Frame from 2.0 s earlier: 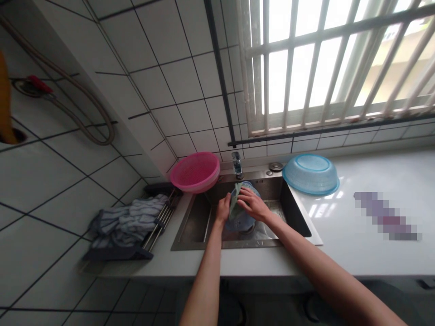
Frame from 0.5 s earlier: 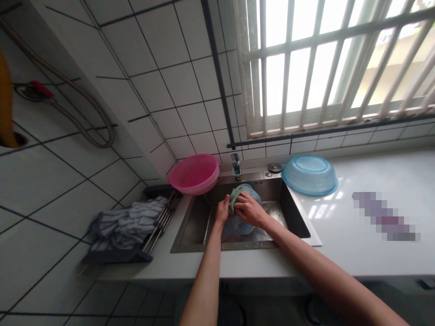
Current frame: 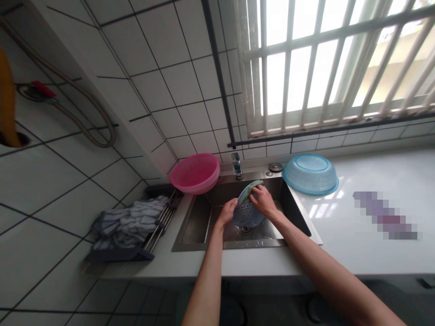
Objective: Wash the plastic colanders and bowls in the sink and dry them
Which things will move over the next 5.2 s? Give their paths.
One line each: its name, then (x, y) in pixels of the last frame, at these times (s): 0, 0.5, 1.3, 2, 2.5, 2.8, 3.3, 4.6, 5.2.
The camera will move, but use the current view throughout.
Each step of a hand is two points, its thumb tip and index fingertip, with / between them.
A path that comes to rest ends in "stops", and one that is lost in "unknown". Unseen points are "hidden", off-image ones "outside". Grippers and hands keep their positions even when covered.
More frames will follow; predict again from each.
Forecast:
green dishcloth: (249, 189) (240, 194) (247, 190) (236, 198) (250, 190) (242, 196) (237, 200) (250, 196) (249, 194)
left hand: (239, 199)/(241, 201) (233, 195)/(237, 203) (231, 194)/(234, 200) (231, 194)/(235, 199) (240, 199)/(242, 205) (237, 201)/(240, 196) (236, 198)/(238, 194) (234, 197)/(237, 197) (234, 193)/(235, 198)
right hand: (250, 194)/(249, 193) (243, 201)/(241, 200) (248, 195)/(245, 197) (238, 207)/(237, 209) (253, 192)/(250, 190) (242, 203)/(241, 196) (241, 208)/(237, 205) (246, 198)/(242, 194) (248, 200)/(242, 198)

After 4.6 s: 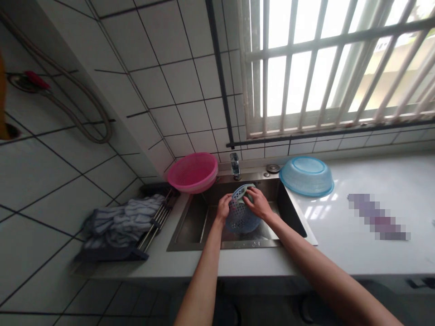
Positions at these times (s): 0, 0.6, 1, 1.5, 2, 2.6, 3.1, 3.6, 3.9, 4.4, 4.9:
green dishcloth: (248, 196) (247, 193) (250, 192) (242, 195) (243, 194) (236, 195) (236, 195) (245, 190) (238, 197) (241, 191) (241, 195)
right hand: (244, 198)/(240, 194) (246, 200)/(240, 197) (245, 199)/(241, 196) (244, 200)/(239, 195) (244, 200)/(242, 193) (238, 206)/(233, 198) (239, 209)/(231, 203) (244, 200)/(240, 194) (240, 204)/(235, 197) stops

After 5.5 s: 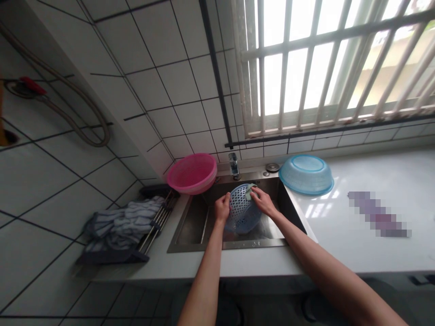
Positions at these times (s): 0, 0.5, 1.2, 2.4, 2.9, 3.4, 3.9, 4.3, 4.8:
green dishcloth: (249, 192) (242, 197) (240, 194) (249, 190) (239, 198) (235, 194) (247, 190) (236, 198) (247, 191)
right hand: (250, 192)/(247, 188) (246, 198)/(242, 192) (235, 212)/(231, 201) (254, 191)/(251, 186) (242, 202)/(240, 193) (237, 206)/(232, 199) (242, 205)/(234, 199) (241, 203)/(235, 192) (251, 191)/(248, 184)

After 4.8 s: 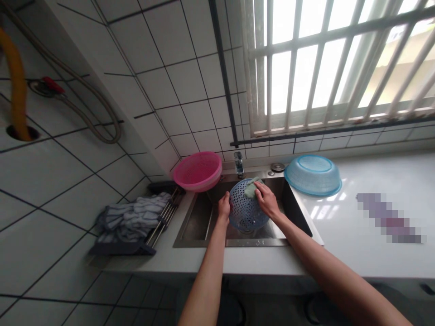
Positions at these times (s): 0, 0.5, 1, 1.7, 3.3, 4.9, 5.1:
green dishcloth: (251, 189) (237, 193) (253, 189) (242, 197) (248, 193) (243, 192) (256, 189)
right hand: (256, 190)/(253, 183) (236, 213)/(226, 208) (255, 190)/(255, 182) (233, 218)/(228, 217) (249, 199)/(247, 188) (245, 199)/(239, 191) (258, 188)/(254, 183)

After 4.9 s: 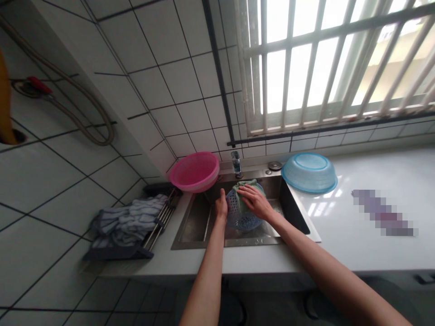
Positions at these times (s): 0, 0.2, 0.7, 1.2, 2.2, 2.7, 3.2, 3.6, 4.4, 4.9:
green dishcloth: (241, 192) (254, 188) (253, 184) (248, 186) (255, 191) (248, 190) (256, 187) (272, 187) (244, 195) (254, 188)
right hand: (244, 199)/(237, 191) (256, 187)/(253, 182) (255, 186)/(249, 179) (244, 199)/(235, 200) (257, 188)/(257, 185) (248, 195)/(245, 191) (261, 183)/(258, 184) (275, 172)/(268, 175) (242, 209)/(234, 204) (251, 195)/(245, 189)

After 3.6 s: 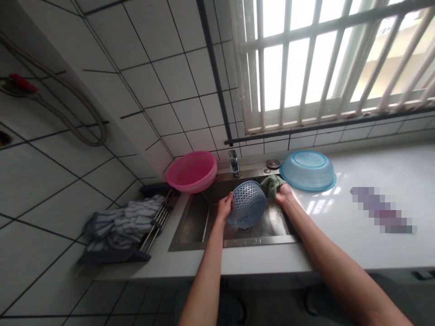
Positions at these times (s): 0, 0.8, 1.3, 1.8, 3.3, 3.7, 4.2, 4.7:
green dishcloth: (271, 186) (243, 194) (252, 188) (247, 191) (241, 196) (251, 186) (240, 197) (251, 186)
left hand: (233, 192)/(233, 203) (228, 193)/(230, 192) (231, 190)/(231, 201) (233, 190)/(232, 201) (227, 190)/(231, 201) (231, 191)/(232, 202) (231, 192)/(234, 196) (229, 189)/(229, 200)
right hand: (273, 171)/(266, 174) (241, 209)/(233, 204) (250, 195)/(243, 189) (249, 191)/(247, 186) (241, 201)/(236, 193) (256, 187)/(254, 182) (242, 202)/(238, 192) (256, 187)/(253, 182)

